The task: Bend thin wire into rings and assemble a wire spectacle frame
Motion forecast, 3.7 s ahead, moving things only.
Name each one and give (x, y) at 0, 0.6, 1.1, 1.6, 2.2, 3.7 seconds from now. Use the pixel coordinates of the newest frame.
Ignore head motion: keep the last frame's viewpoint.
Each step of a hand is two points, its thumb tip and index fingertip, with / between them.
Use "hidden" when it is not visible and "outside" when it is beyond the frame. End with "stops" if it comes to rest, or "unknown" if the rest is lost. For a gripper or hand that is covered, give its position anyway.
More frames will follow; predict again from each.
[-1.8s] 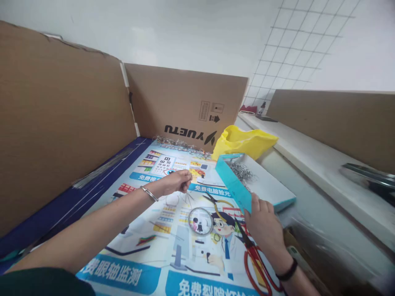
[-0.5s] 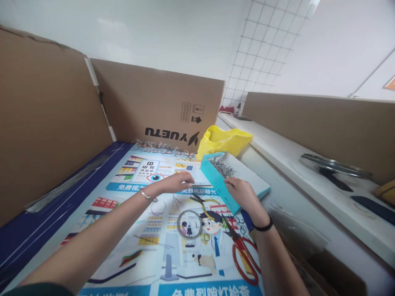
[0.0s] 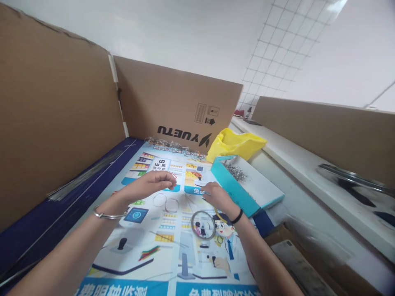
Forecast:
left hand: (172, 183)/(175, 187) (166, 184)/(166, 188) (161, 183)/(162, 187) (165, 188)/(166, 192) (166, 192)/(166, 197) (162, 189)/(163, 192)
right hand: (206, 195)/(200, 192) (189, 203)/(194, 204) (180, 191)/(183, 192) (191, 176)/(195, 181) (261, 167)/(261, 171) unknown

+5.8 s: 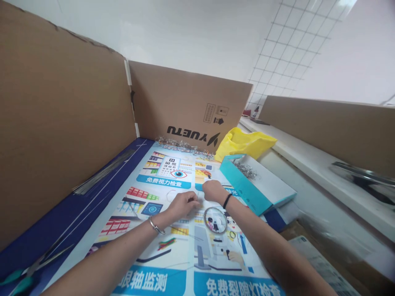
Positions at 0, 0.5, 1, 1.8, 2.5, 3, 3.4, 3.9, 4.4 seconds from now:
short thin wire piece: (199, 200) (201, 204) (201, 207) (201, 211) (200, 212) (201, 211) (208, 209) (200, 214) (197, 198)
left hand: (197, 204)/(195, 206) (198, 205)/(199, 206) (198, 209)/(200, 211) (197, 215)/(200, 214) (199, 217)/(199, 223) (199, 218)/(200, 223) (204, 221)/(205, 225) (202, 219)/(205, 223) (198, 200)/(197, 204)

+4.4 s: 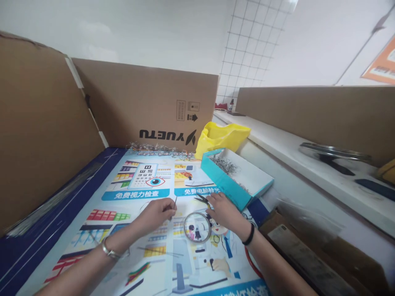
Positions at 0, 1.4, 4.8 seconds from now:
short thin wire piece: (173, 206) (139, 220) hidden
left hand: (174, 210)/(174, 213) (131, 232)/(135, 236) unknown
right hand: (209, 209)/(207, 201) (184, 255)/(187, 262) (162, 249)/(165, 250)

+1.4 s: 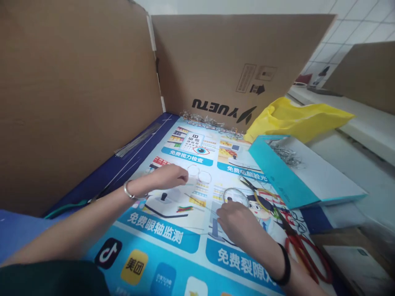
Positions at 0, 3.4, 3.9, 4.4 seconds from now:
right hand: (222, 216)/(223, 222) (202, 203)/(203, 205) (206, 205)/(206, 206) (208, 206)/(208, 206)

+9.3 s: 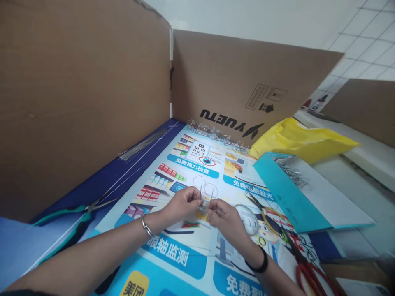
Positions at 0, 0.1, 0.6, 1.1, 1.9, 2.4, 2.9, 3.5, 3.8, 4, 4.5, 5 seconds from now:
short thin wire piece: (201, 195) (203, 197) (207, 203) (205, 199) (201, 189) (203, 203) (202, 205) (202, 204) (207, 195) (211, 193) stops
short thin wire piece: (211, 198) (211, 201) (212, 199) (212, 199) (218, 220) (205, 205) (204, 206) (204, 205) (208, 195) (212, 194) stops
left hand: (201, 202)/(198, 202) (201, 205)/(199, 205) (203, 209)/(203, 211) (201, 206)/(201, 208) (193, 195)/(197, 198) (193, 203)/(196, 208) (195, 198)/(195, 205) (193, 201)/(194, 206) (199, 195)/(199, 200) (202, 190)/(202, 195) (204, 187)/(206, 191) (216, 193)/(211, 194)
right hand: (210, 211)/(207, 211) (208, 211)/(206, 212) (210, 210)/(207, 216) (212, 209)/(208, 215) (229, 226)/(222, 231) (214, 207)/(210, 212) (214, 208)/(212, 216) (215, 207)/(212, 214) (219, 200)/(212, 203) (220, 195)/(215, 200) (215, 193)/(214, 196) (214, 191)/(216, 194)

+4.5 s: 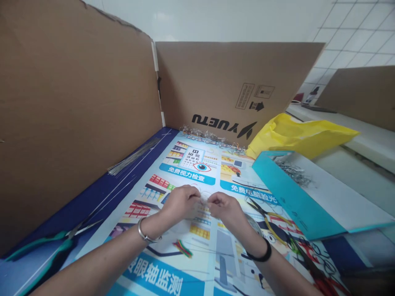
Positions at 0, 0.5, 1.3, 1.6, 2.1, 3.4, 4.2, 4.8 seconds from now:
short thin wire piece: (204, 200) (205, 202) (206, 203) (205, 203) (202, 204) (199, 205) (246, 186) (249, 186)
short thin wire piece: (206, 201) (206, 203) (207, 203) (206, 203) (203, 204) (200, 206) (248, 187) (251, 188)
left hand: (196, 197)/(199, 202) (208, 203)/(203, 205) (207, 203)/(202, 205) (204, 204)/(202, 204) (202, 207)/(201, 205) (197, 212)/(197, 211) (192, 205)/(190, 206) (194, 205)/(190, 207)
right hand: (209, 203)/(209, 206) (206, 201)/(209, 204) (206, 201)/(209, 204) (205, 202)/(206, 204) (204, 204)/(205, 204) (200, 209)/(202, 209) (261, 191)/(257, 191) (258, 195)/(259, 191)

